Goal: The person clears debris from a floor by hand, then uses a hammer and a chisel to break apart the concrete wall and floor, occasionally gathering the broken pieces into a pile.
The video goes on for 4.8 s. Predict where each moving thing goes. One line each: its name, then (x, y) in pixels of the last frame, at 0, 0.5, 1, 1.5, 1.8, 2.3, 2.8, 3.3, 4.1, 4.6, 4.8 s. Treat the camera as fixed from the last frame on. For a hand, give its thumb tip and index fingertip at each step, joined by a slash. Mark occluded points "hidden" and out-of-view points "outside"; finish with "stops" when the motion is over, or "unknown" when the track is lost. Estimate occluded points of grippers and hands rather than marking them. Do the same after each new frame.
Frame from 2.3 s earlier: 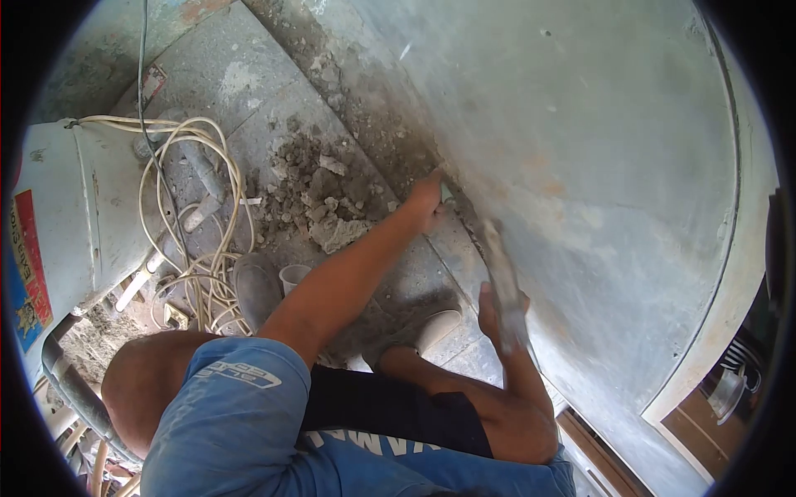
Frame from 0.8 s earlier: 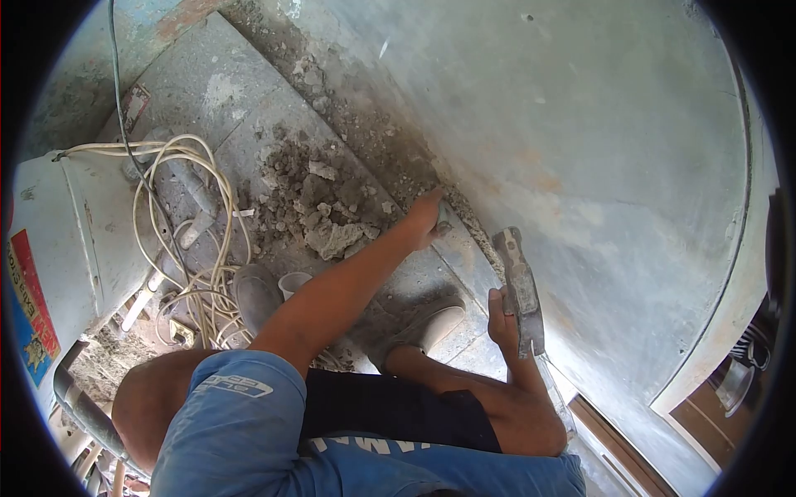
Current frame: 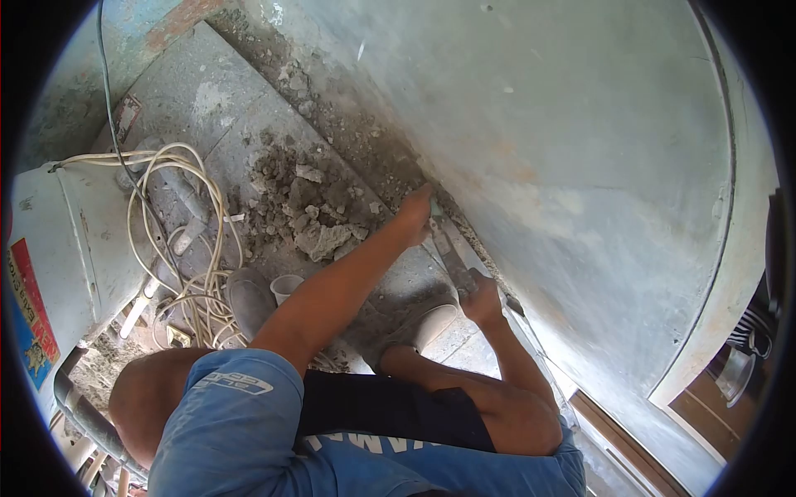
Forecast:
claw hammer with orange handle: (461, 272) (468, 280) (475, 286) (500, 302) (500, 298) (449, 304) (467, 283) (489, 276) (494, 276) (500, 291) (502, 296)
chisel with green grip: (434, 206) (433, 206) (432, 230) (438, 235) (426, 236) (420, 230) (408, 196) (416, 179) (417, 215) (404, 163) (402, 159)
left hand: (431, 180)/(439, 193) (427, 180)/(434, 192) (428, 201)/(434, 214) (436, 204)/(439, 217) (436, 210)/(435, 215) (430, 200)/(430, 208) (402, 168)/(408, 178) (402, 154)/(420, 166) (417, 188)/(414, 200) (390, 141)/(407, 151) (389, 139)/(406, 147)
right hand: (459, 287)/(466, 282) (459, 293)/(468, 287) (460, 298)/(467, 295) (482, 297)/(489, 297) (480, 298)/(487, 300) (459, 312)/(460, 302) (454, 300)/(466, 290) (463, 285)/(468, 284) (458, 286)/(464, 278) (463, 283)/(467, 272) (466, 281)/(468, 271)

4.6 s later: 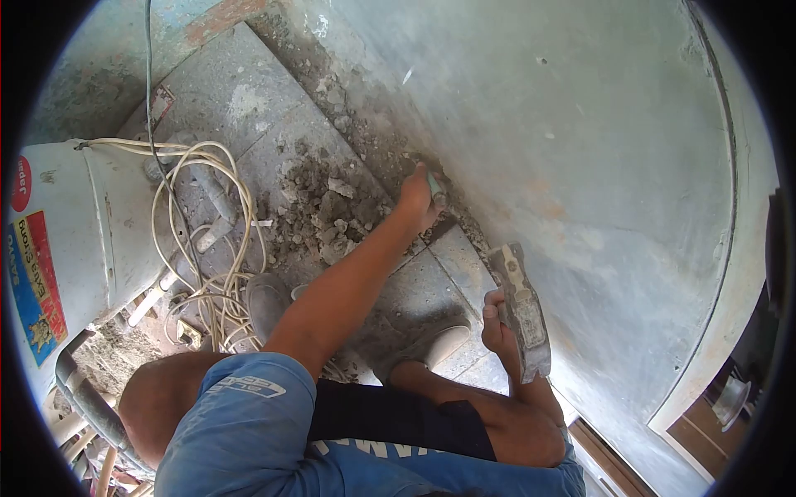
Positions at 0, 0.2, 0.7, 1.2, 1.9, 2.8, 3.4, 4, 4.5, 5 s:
claw hammer with orange handle: (517, 316) (520, 321) (506, 320) (508, 323) (511, 286) (483, 251) (474, 245) (501, 274) (523, 317) (509, 265)
right hand: (484, 306)/(488, 296) (488, 305)/(490, 295) (470, 282)/(482, 275) (472, 287)/(479, 278) (470, 278)/(474, 276) (470, 268)/(474, 270) (469, 276)/(477, 274) (481, 277)/(485, 276) (480, 275)/(482, 280) (483, 277)/(489, 277)

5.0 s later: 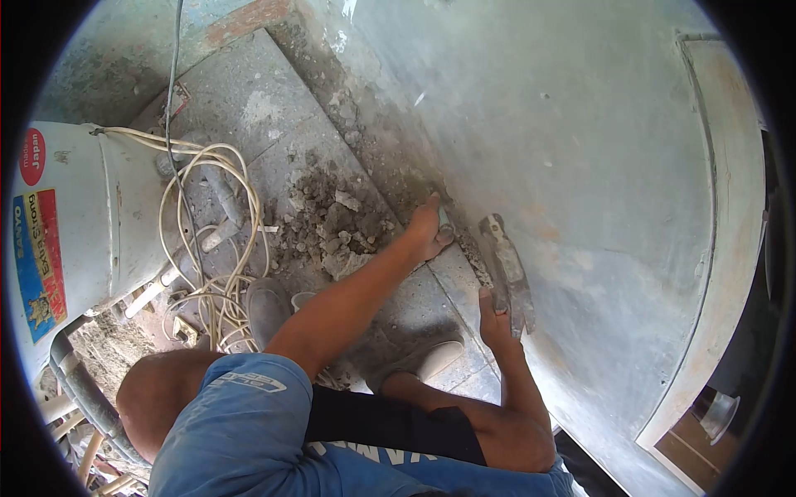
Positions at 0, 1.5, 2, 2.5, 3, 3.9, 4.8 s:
claw hammer with orange handle: (505, 283) (481, 288) (481, 270) (509, 317) (493, 334) (495, 292) (477, 274)
right hand: (479, 293)/(485, 294) (473, 301)/(480, 299) (469, 297)/(474, 295) (482, 303)/(484, 312) (473, 301)/(476, 302) (480, 312)/(488, 307) (469, 298)/(474, 300)

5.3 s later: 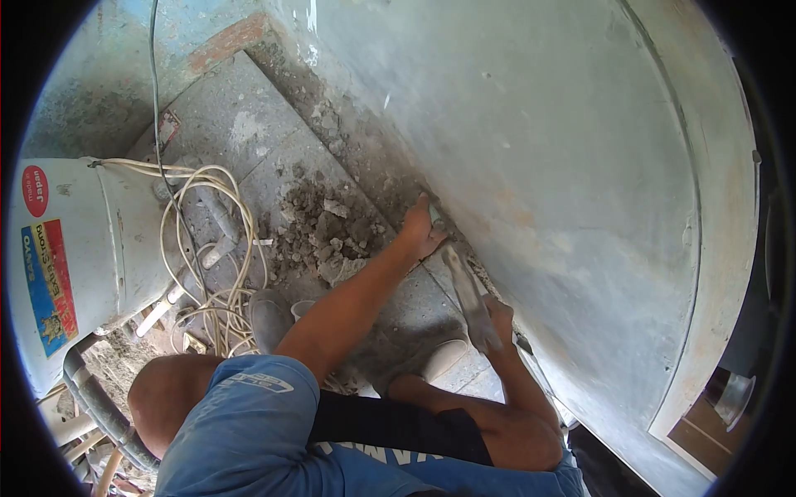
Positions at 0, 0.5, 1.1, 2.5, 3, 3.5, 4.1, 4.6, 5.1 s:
claw hammer with orange handle: (475, 302) (476, 280) (448, 261) (441, 231) (494, 264) (528, 305) (437, 227) (529, 263) (437, 226)
chisel with green grip: (434, 216) (426, 213) (414, 201) (400, 164) (400, 166) (403, 167) (404, 168) (407, 180) (403, 174)
left hand: (425, 194)/(439, 203) (421, 189)/(431, 197) (412, 175)/(422, 183) (387, 148)/(403, 155) (389, 149)/(400, 156) (390, 148)/(402, 157) (392, 147)/(403, 154) (393, 159)/(405, 167) (395, 157)/(409, 160)
right hand: (463, 309)/(473, 308) (464, 308)/(470, 301) (448, 284)/(458, 288) (425, 259)/(439, 258) (434, 257)/(447, 257) (444, 256)/(458, 264) (435, 253)/(445, 247) (471, 254)/(474, 259) (435, 246)/(443, 253)

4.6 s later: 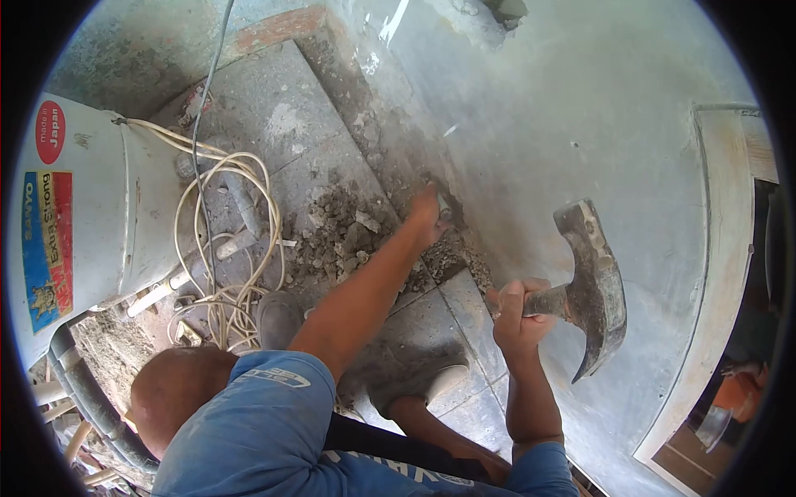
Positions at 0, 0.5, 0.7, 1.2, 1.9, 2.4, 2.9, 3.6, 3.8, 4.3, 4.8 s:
claw hammer with orange handle: (560, 301) (467, 254) (530, 301) (519, 293) (492, 271) (466, 247) (467, 245) (476, 353) (484, 352) (451, 351) (417, 361)
chisel with green grip: (443, 206) (438, 199) (443, 202) (442, 196) (442, 187) (439, 185) (437, 186) (359, 129) (368, 172) (326, 217) (294, 272)
left hand: (432, 183)/(444, 193) (433, 181)/(445, 186) (432, 181)/(443, 187) (432, 177)/(443, 184) (430, 171)/(442, 178) (432, 171)/(441, 179) (429, 171)/(441, 174) (362, 140)/(353, 133) (387, 172)/(384, 165) (332, 232)/(335, 215) (293, 284)/(307, 273)
right hand: (511, 287)/(512, 292) (463, 273)/(468, 281) (486, 288)/(492, 301) (482, 284)/(487, 287) (477, 283)/(481, 293) (465, 269)/(468, 278) (461, 272)/(468, 270) (472, 377)/(483, 381) (475, 367)/(485, 374) (452, 363)/(459, 359) (416, 370)/(421, 358)

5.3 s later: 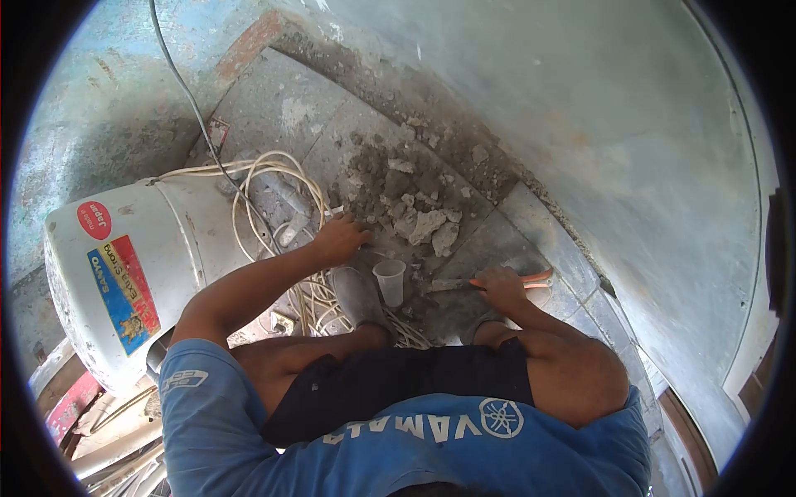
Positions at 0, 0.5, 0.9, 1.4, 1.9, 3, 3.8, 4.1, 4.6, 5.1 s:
handful of broken concrete pieces: hidden (422, 129) (369, 102) (433, 131) (457, 162) (465, 161) (391, 177) (405, 197) stops
left hand: (356, 246)/(365, 237) (369, 212)/(372, 202) (371, 167)/(355, 155) (369, 154)/(360, 143) (439, 153)/(433, 139) (466, 150)/(458, 150) (405, 159)/(395, 144) (414, 200)/(408, 195) (405, 193)/(400, 174) (409, 188)/(405, 171)
right hand: (481, 294)/(480, 280) (465, 215)/(468, 193) (354, 111)/(347, 97) (419, 142)/(415, 130) (461, 174)/(462, 154) (461, 163)/(470, 150) (447, 172)/(446, 163) (483, 182)/(484, 173) (497, 188)/(494, 170) (495, 190)/(489, 172)

